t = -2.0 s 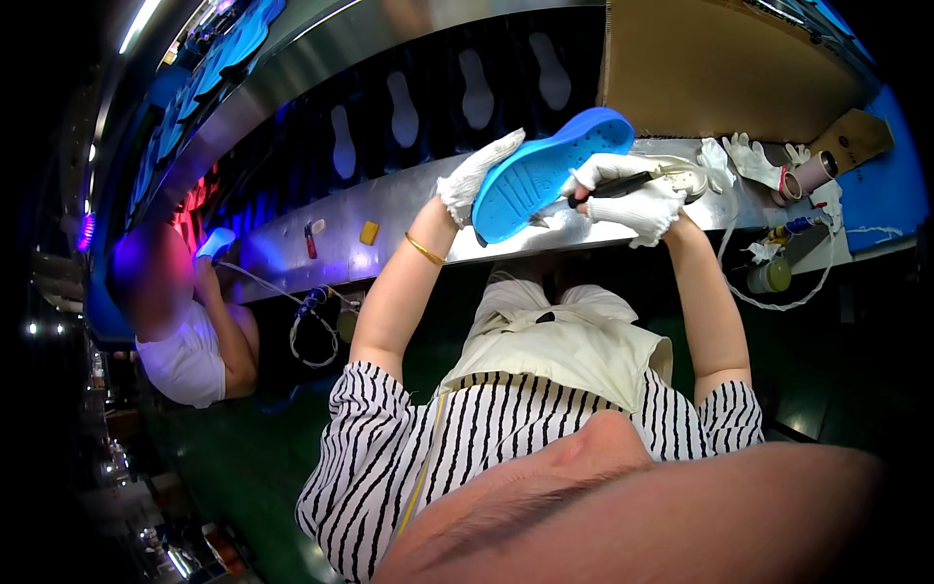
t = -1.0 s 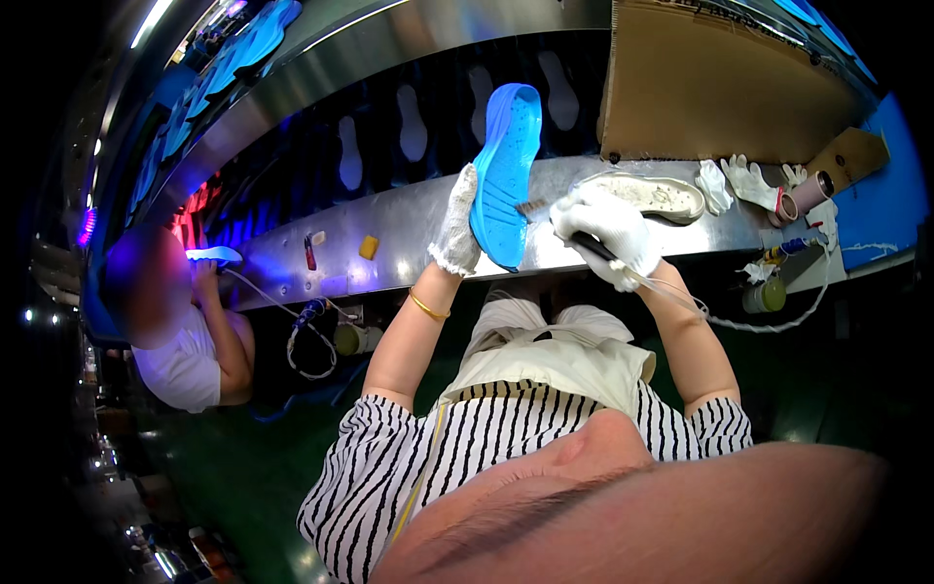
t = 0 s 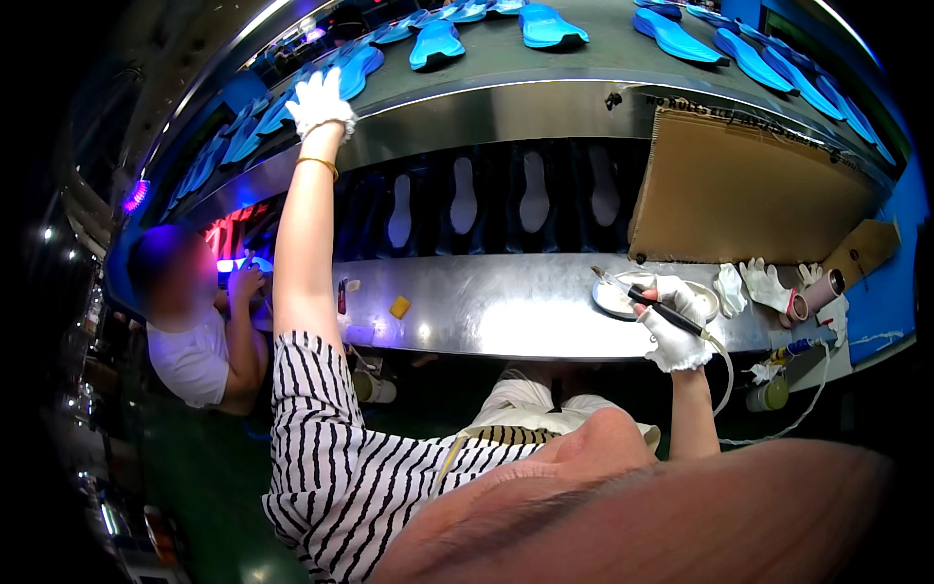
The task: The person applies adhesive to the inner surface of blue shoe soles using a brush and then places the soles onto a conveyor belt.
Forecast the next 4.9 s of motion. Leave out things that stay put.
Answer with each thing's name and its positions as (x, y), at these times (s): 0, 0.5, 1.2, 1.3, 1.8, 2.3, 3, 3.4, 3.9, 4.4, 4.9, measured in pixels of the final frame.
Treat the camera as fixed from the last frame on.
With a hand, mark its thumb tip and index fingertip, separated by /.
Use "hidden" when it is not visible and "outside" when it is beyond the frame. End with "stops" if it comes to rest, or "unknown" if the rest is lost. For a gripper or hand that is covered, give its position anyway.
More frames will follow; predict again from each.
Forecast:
black adhesive brush with hose: (657, 307) (656, 315) (638, 316) (638, 321) (602, 300) (578, 311) (598, 360) (573, 359) (590, 332) (583, 334) (604, 311)
blue shoe sole: (355, 70) (396, 56) (414, 267) (451, 342) (529, 349) (536, 338) (540, 346) (506, 285) (483, 265) (538, 266) (545, 276)
left hand: (335, 98)/(334, 69) (397, 81)/(398, 70) (290, 154)/(316, 212) (398, 192)/(399, 257) (475, 287)/(545, 276) (490, 285)/(547, 276) (505, 326)/(559, 330) (461, 289)/(540, 271) (435, 284)/(524, 240) (522, 247)/(557, 253) (553, 233)/(565, 251)
right hand: (637, 310)/(645, 300) (634, 317)/(642, 306) (621, 320)/(627, 310) (623, 322)/(629, 311) (580, 303)/(586, 290) (561, 321)/(568, 301) (576, 363)/(578, 356) (553, 360)/(558, 352) (569, 338)/(575, 327) (568, 343)/(571, 334) (588, 329)/(590, 318)

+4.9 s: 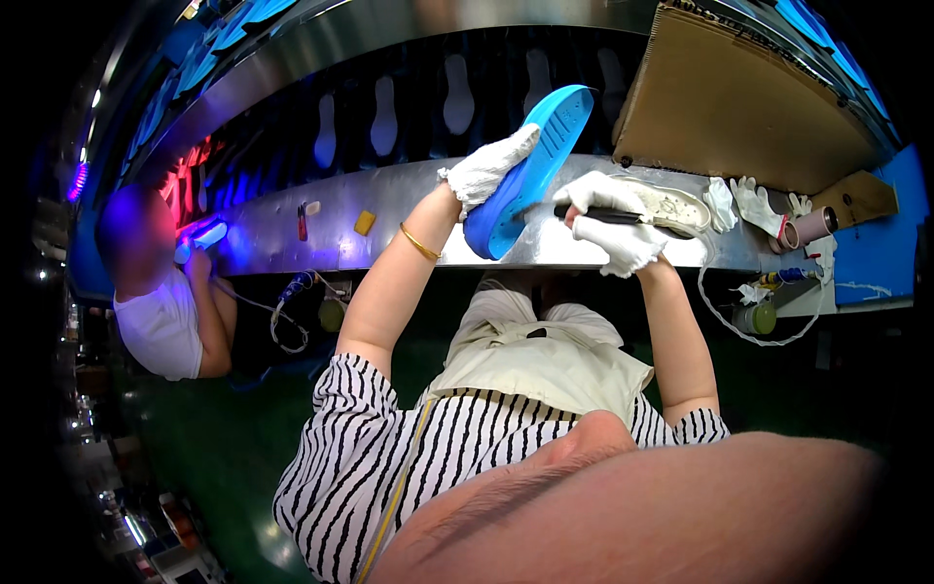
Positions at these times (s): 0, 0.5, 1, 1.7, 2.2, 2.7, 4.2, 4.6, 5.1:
black adhesive brush with hose: (594, 215) (621, 202) (583, 227) (573, 267) (579, 255) (576, 240) (603, 211) (610, 207) (570, 232)
blue shoe sole: (531, 172) (472, 168) (546, 233) (516, 189) (523, 159) (502, 131) (579, 174) (561, 150) (534, 165)
left hand: (533, 127)/(545, 149) (418, 119)/(486, 123) (502, 189)/(556, 186) (457, 158)/(524, 151) (458, 174)/(538, 159) (440, 151)/(522, 125) (567, 135)/(585, 170) (510, 118)/(566, 143) (481, 159)/(540, 160)
right hand: (576, 234)/(578, 222) (596, 208)/(604, 192) (565, 223)/(570, 203) (554, 269)/(556, 255) (561, 248)/(564, 242) (560, 244)/(561, 237) (589, 234)/(587, 219) (589, 223)/(588, 209) (550, 232)/(553, 225)

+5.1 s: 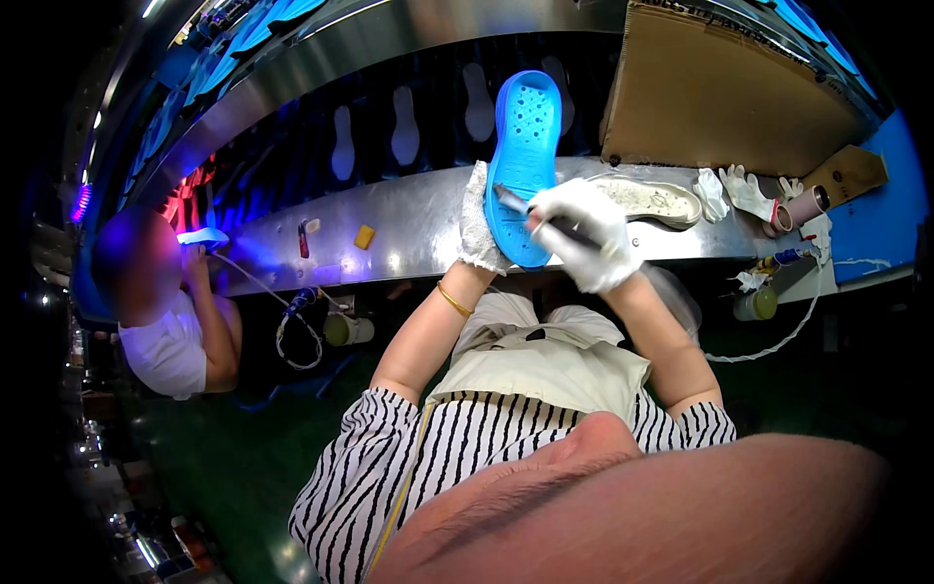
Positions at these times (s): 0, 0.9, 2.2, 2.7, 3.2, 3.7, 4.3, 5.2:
black adhesive brush with hose: (559, 226) (576, 202) (665, 193) (657, 177) (655, 181) (641, 196) (640, 209) (534, 244)
blue shoe sole: (522, 168) (512, 186) outside outside outside outside outside hidden
blue shoe sole: hidden hidden outside outside (266, 19) (237, 59) (496, 264) (509, 241)
left hand: (471, 166)/(528, 162) (453, 175)/(519, 168) outside (330, 10)/(312, 2) (267, 43)/(256, 36) (210, 60)/(214, 55) (424, 180)/(489, 180) (440, 194)/(507, 183)
right hand: (540, 228)/(542, 221) (556, 202)/(560, 190) (642, 193)/(654, 186) (646, 183)/(658, 174) (633, 179)/(645, 169) (623, 198)/(632, 169) (616, 208)/(624, 190) (522, 248)/(520, 219)

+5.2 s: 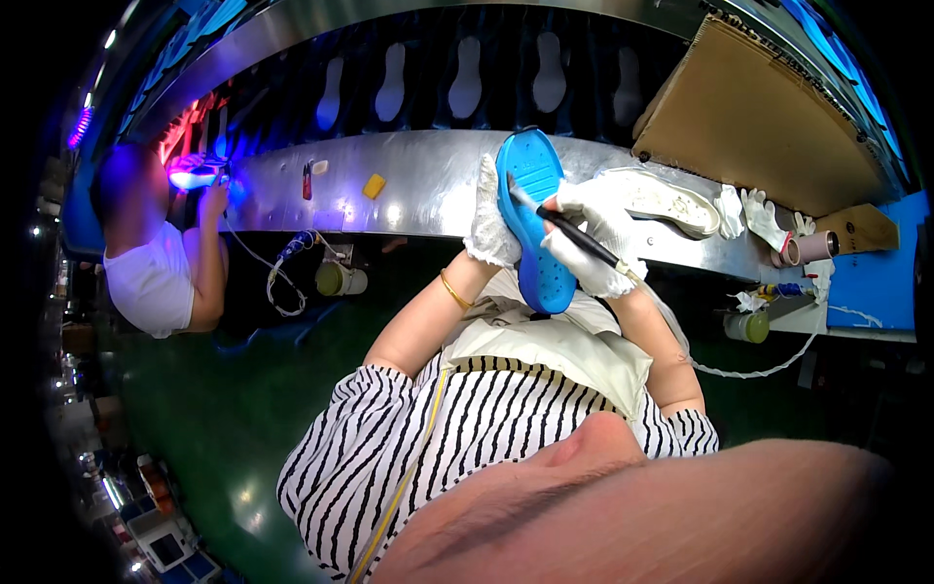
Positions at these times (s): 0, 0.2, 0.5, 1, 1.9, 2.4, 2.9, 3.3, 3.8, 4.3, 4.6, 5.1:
black adhesive brush with hose: (569, 231) (572, 240) (604, 254) (584, 251) (598, 225) (608, 218) (646, 192) (643, 197) (595, 223) (604, 228) (612, 225) (602, 228)
blue shoe sole: (536, 219) (530, 224) (541, 240) (508, 161) (567, 150) (556, 163) (512, 90) (550, 200) (552, 191) (531, 169) (533, 159) (547, 128)
left hand: (472, 157)/(542, 158) (469, 155)/(540, 161) (493, 193)/(554, 207) (447, 162)/(542, 146) (548, 124)/(576, 140) (584, 122)/(575, 136) (445, 64)/(516, 72) (527, 161)/(575, 170) (509, 147)/(561, 150) (480, 124)/(541, 125) (469, 117)/(543, 118) (488, 130)/(557, 125)
right hand: (556, 231)/(561, 202) (558, 242)/(559, 224) (574, 257)/(578, 243) (563, 252)/(572, 244) (580, 238)/(581, 225) (590, 229)/(590, 216) (624, 201)/(629, 183) (617, 191)/(627, 178) (578, 226)/(581, 199) (579, 234)/(579, 217) (587, 226)/(587, 215) (579, 230)/(584, 219)

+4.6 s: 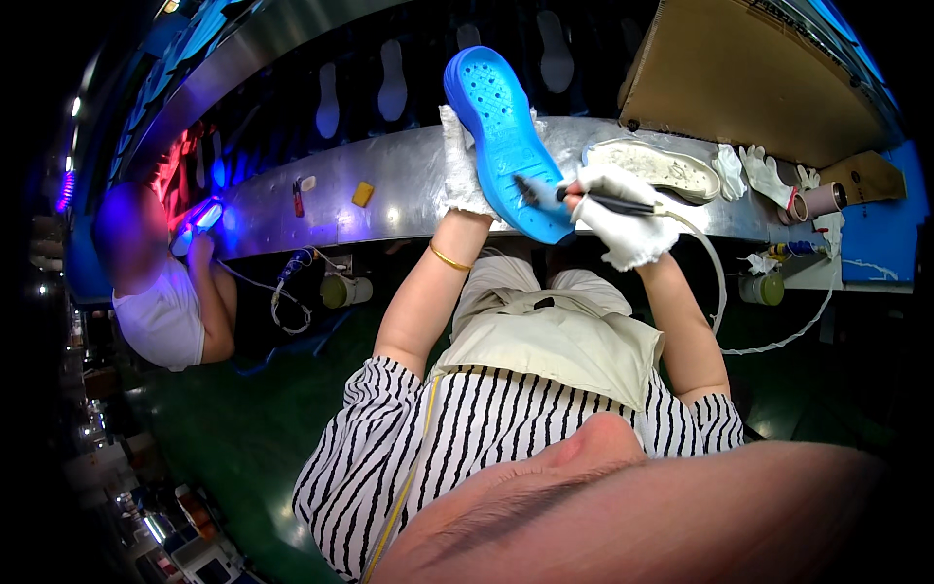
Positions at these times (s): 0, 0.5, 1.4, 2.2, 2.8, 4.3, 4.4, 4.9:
black adhesive brush with hose: (598, 201) (588, 206) (591, 227) (596, 185) (621, 174) (601, 188) (656, 164) (696, 164)
blue shoe sole: (508, 145) (515, 111) (521, 95) (570, 151) (554, 130) (517, 132) (507, 113) outside
left hand: (435, 113)/(513, 101) (454, 123)/(527, 106) (457, 84)/(536, 81) (546, 102)/(575, 140) (505, 97)/(560, 119) (452, 131)/(520, 122) (429, 107)/(520, 94) outside
right hand: (572, 206)/(571, 195) (563, 211)/(567, 199) (566, 236)/(569, 225) (574, 207)/(574, 192) (593, 187)/(594, 177) (581, 190)/(584, 176) (631, 166)/(639, 154) (676, 157)/(685, 144)

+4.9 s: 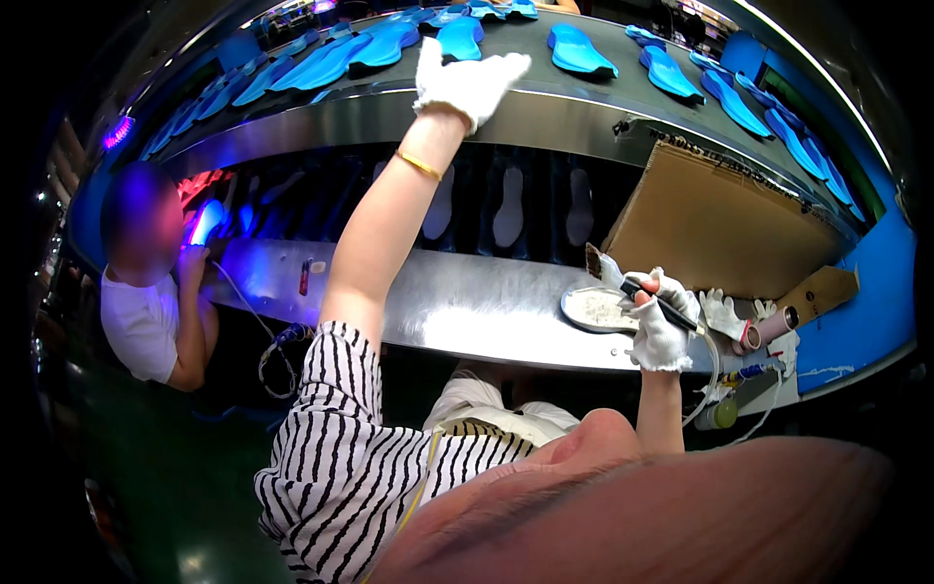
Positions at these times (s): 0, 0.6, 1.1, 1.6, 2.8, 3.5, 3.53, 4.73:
black adhesive brush with hose: (654, 302) (642, 290) (626, 282) (617, 301) (558, 304) (547, 351) (554, 349) (564, 336)
blue shoe sole: (382, 45) (391, 45) (334, 56) (355, 68) (527, 332) (505, 337) (504, 342) (500, 239)
left hand: (457, 32)/(496, 35) (390, 71)/(377, 54) (315, 80)/(311, 65) (328, 77)/(324, 62) (481, 281)/(530, 277) (459, 275)/(517, 287) (459, 278)/(519, 292) (449, 249)/(534, 238)
right hand: (638, 297)/(647, 287) (629, 283)/(637, 273) (615, 279)/(622, 268) (595, 299)/(602, 287) (542, 303)/(550, 286) (531, 354)/(532, 341) (533, 355)/(535, 343) (542, 338)/(549, 332)

